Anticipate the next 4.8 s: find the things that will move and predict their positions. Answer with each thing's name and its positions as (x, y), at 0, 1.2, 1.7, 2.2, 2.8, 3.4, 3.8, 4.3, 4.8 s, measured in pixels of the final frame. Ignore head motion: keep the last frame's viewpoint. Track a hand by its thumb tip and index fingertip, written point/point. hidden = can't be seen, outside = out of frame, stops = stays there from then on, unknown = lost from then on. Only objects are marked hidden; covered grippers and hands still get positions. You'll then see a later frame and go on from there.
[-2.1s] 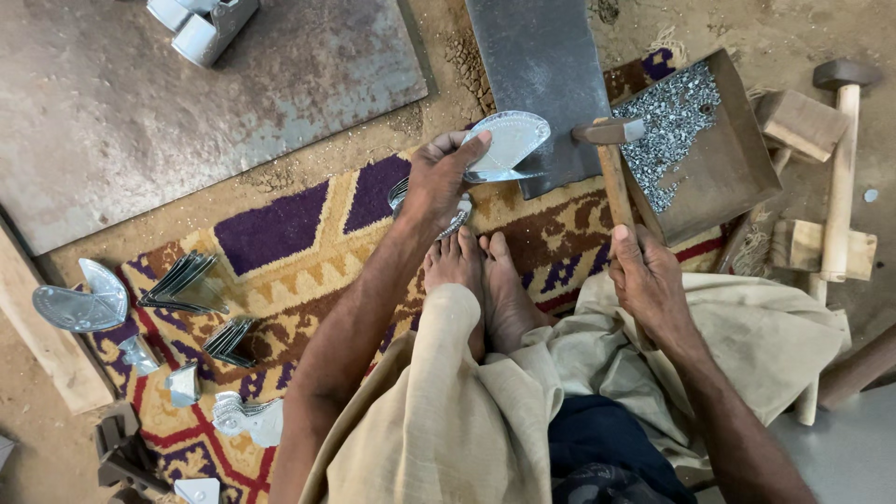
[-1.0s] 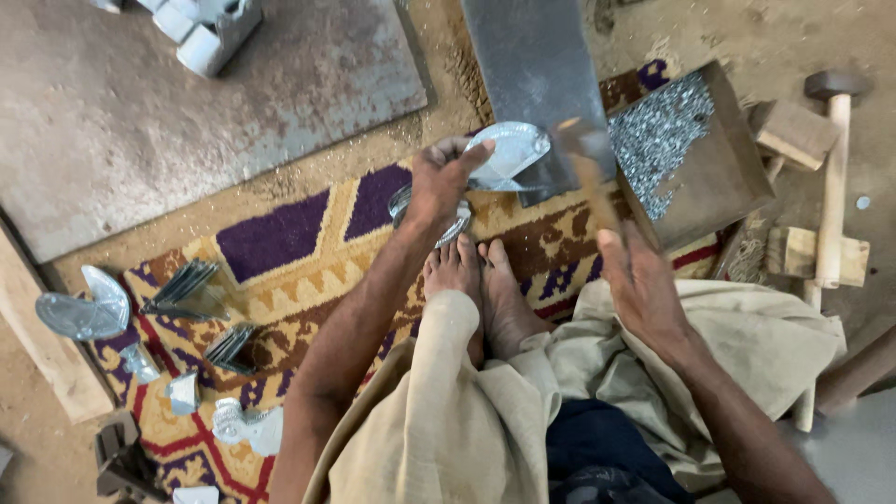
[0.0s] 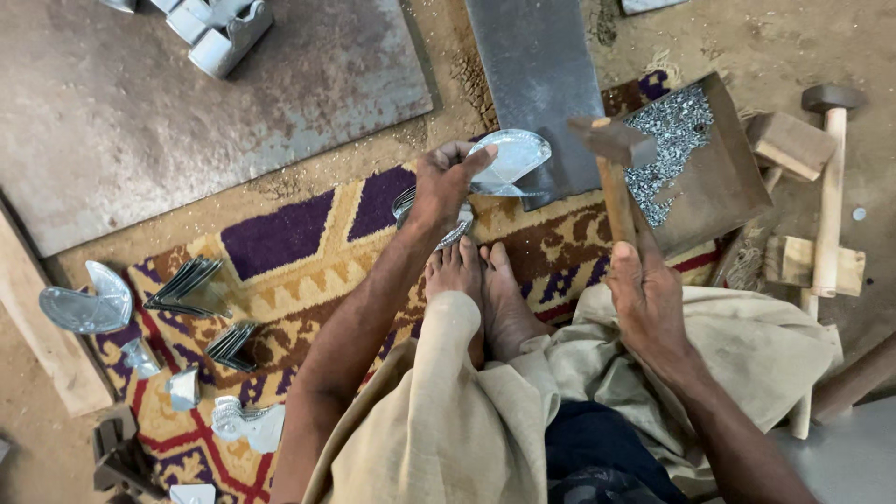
wooden-handled cross-peen hammer: (617, 204) (588, 199) (593, 212) (593, 212) (593, 212) (599, 222) (597, 237) (596, 235) (587, 223)
shiny folded metal corner piece: (505, 164) (495, 152) (425, 169) (445, 156) (456, 162) (480, 168) (488, 176) (492, 173) (495, 162)
left hand: (492, 152)/(490, 158) (468, 146)/(468, 154) (418, 140)/(426, 133) (441, 155)/(438, 149) (453, 157)/(447, 153) (480, 166)/(476, 152) (488, 172)/(482, 160) (488, 170)/(483, 161) (496, 156)/(489, 144)
right hand: (620, 246)/(609, 251) (589, 234)/(576, 259) (653, 162)/(665, 157) (666, 170)/(674, 166) (522, 206)/(566, 156) (591, 259)/(587, 281) (597, 280)/(586, 273) (591, 269)/(591, 255) (584, 264)/(584, 278)

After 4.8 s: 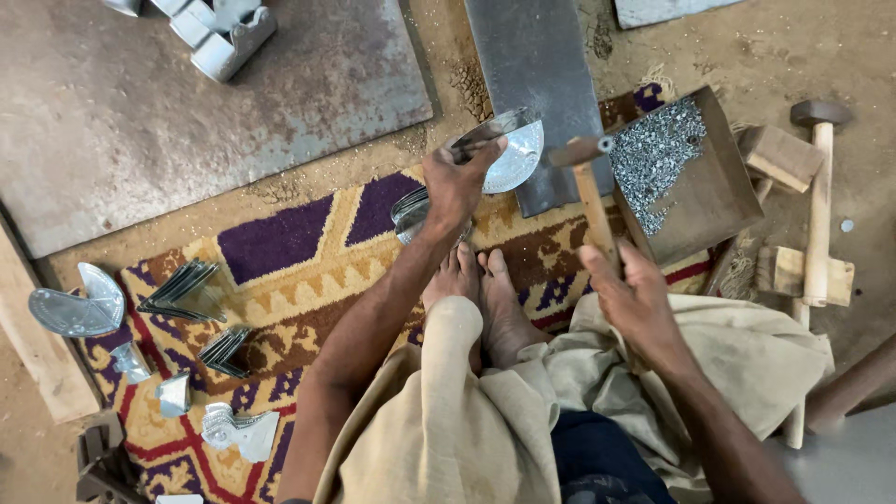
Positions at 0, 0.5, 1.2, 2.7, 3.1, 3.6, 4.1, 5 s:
wooden-handled cross-peen hammer: (595, 213) (594, 212) (601, 210) (601, 210) (601, 210) (627, 213) (627, 236) (605, 215)
shiny folded metal corner piece: (501, 148) (501, 145) (483, 165) (487, 199) (488, 203) (515, 197) stops
left hand: (502, 141)/(495, 129) (499, 141)/(492, 132) (461, 147)/(463, 162) (474, 171)/(476, 180) (477, 177)/(476, 188) (500, 178)/(502, 187) (504, 176)/(507, 185) (502, 173)/(503, 178)
right hand: (593, 254)/(592, 269) (593, 245)/(591, 267) (649, 168)/(659, 170) (661, 179)/(672, 173) (540, 191)/(563, 155) (615, 240)/(618, 258) (627, 263)/(616, 256) (603, 254)/(604, 255)

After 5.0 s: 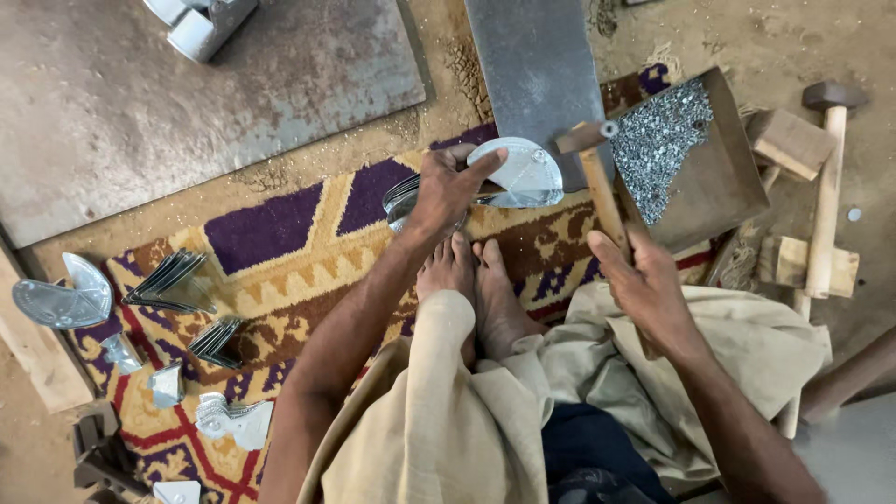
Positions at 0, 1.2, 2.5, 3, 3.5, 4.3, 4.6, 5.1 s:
wooden-handled cross-peen hammer: (603, 200) (595, 182) (595, 182) (619, 179) (621, 198) (721, 207) (599, 199) (590, 195)
shiny folded metal corner piece: (514, 174) (318, 76) stops
shiny folded metal corner piece: (432, 211) (432, 211) (468, 180) (505, 157) (507, 156) (502, 154) (500, 151) (417, 143)
left hand: (497, 156)/(499, 161) (324, 86)/(261, 58) (445, 167)/(447, 171) (488, 142)/(487, 153) (490, 143)/(487, 152) (485, 139)/(482, 146) (484, 145)/(478, 150) (418, 121)/(417, 113)
right hand: (601, 241)/(602, 242) (643, 174)/(651, 166) (540, 172)/(571, 129) (617, 210)/(616, 229) (630, 244)/(613, 271) (670, 250)/(646, 256) (594, 228)/(591, 239) (638, 136)/(650, 135)

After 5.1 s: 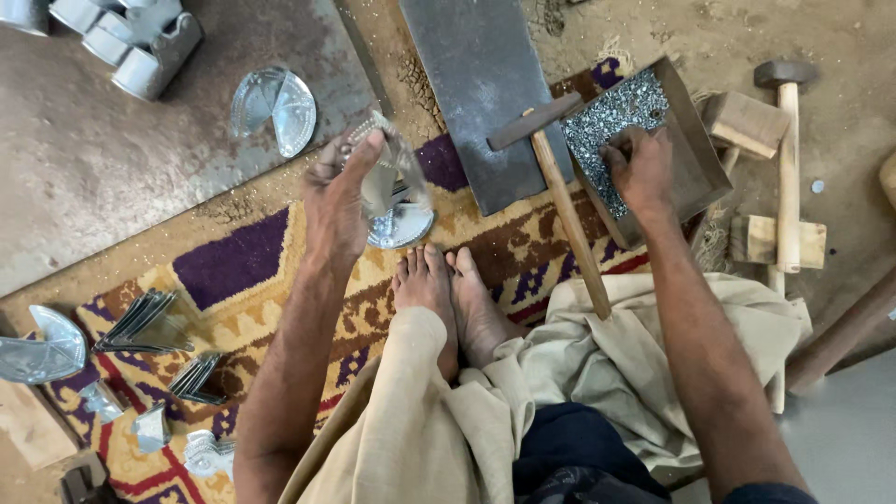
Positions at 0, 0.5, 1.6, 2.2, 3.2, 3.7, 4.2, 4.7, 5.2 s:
wooden-handled cross-peen hammer: (561, 197) (561, 197) (577, 185) (579, 203) (547, 202) (567, 193) stops
shiny folded metal corner piece: (378, 165) (397, 160) (449, 153) (452, 152) (454, 145) (408, 146) (431, 164) (439, 187) (461, 193)
left hand: (372, 144)/(372, 136) (396, 163)/(383, 148) (446, 155)/(438, 140) (455, 152)/(449, 143) (453, 139)/(448, 132) (386, 143)/(390, 149) (397, 151)/(405, 157) (416, 162)/(418, 172) (439, 169)/(440, 181)
right hand: (602, 135)/(614, 133) (624, 159)/(636, 157) (569, 222)/(576, 234) (586, 247)/(573, 266) (556, 239)/(565, 240) (607, 136)/(608, 134) (616, 150)/(636, 138) (510, 161)/(542, 105) (546, 209)/(579, 187)

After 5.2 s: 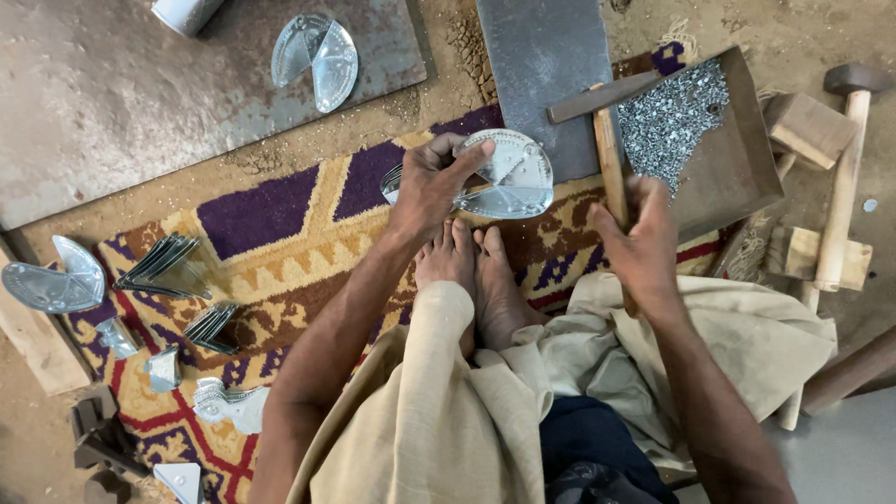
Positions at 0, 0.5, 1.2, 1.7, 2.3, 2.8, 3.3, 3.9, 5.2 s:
wooden-handled cross-peen hammer: (613, 185) (622, 201) (590, 197) (615, 188) (599, 188) (599, 164) (599, 172) (599, 172) (634, 187)
shiny folded metal corner piece: (504, 175) (513, 163) (515, 163) (515, 159) (513, 155) (358, 67) (305, 59) stops
shiny folded metal corner piece: (430, 191) (430, 191) (430, 191) (430, 191) (430, 191) (430, 191) (430, 191) (430, 191) (505, 151)
left hand: (485, 147)/(483, 159) (497, 138)/(496, 149) (497, 142)/(495, 151) (499, 140)/(498, 146) (504, 137)/(501, 141) (314, 41)/(310, 53) (359, 77)/(291, 42) (428, 231)/(422, 199) (491, 144)/(489, 162)
right hand: (590, 202)/(628, 183) (626, 237)/(618, 267) (601, 235)/(605, 242) (611, 221)/(621, 232) (610, 228)/(605, 237) (594, 174)/(581, 206) (657, 180)/(665, 169) (685, 199)/(690, 200) (629, 226)/(624, 250)

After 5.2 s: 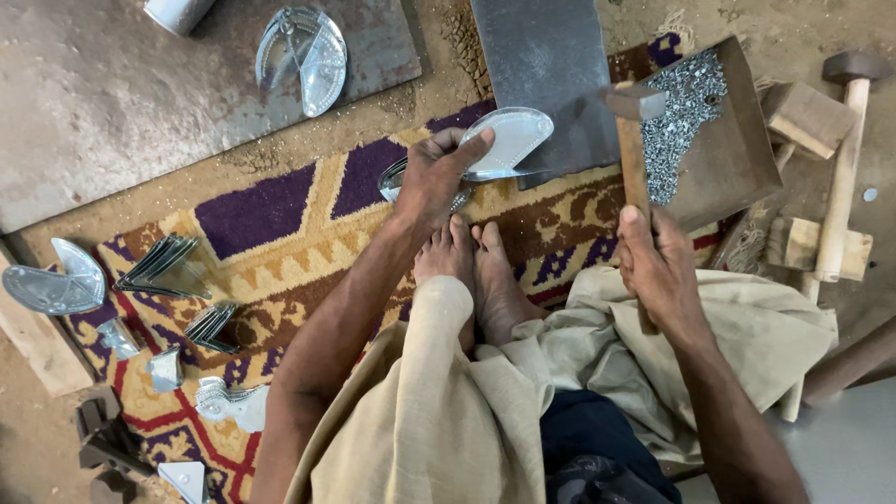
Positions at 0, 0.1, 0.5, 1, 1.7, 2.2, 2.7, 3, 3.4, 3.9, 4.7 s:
wooden-handled cross-peen hammer: (634, 178) (628, 184) (646, 209) (616, 180) (600, 177) (599, 184) (599, 184) (599, 184) (625, 175) (620, 189) (616, 184)
shiny folded metal corner piece: (504, 144) (505, 145) (508, 147) (507, 143) (497, 138) (429, 141) (446, 134) (457, 132) (498, 129) stops
left hand: (489, 137)/(487, 156) (488, 138)/(485, 156) (493, 135)/(488, 153) (489, 134)/(487, 146) (471, 149)/(467, 133) (432, 127)/(434, 113) (444, 120)/(438, 105) (443, 129)/(443, 116) (494, 121)/(491, 117) (503, 123)/(498, 117) (504, 118)/(500, 116)
right hand: (630, 217)/(625, 242) (628, 219)/(620, 249) (642, 242)/(623, 232) (609, 232)/(606, 245) (614, 197)/(586, 233) (649, 123)/(662, 123) (613, 145)/(660, 101) (537, 160)/(587, 95) (612, 213)/(615, 229) (627, 239)/(610, 259) (612, 222)/(627, 223)

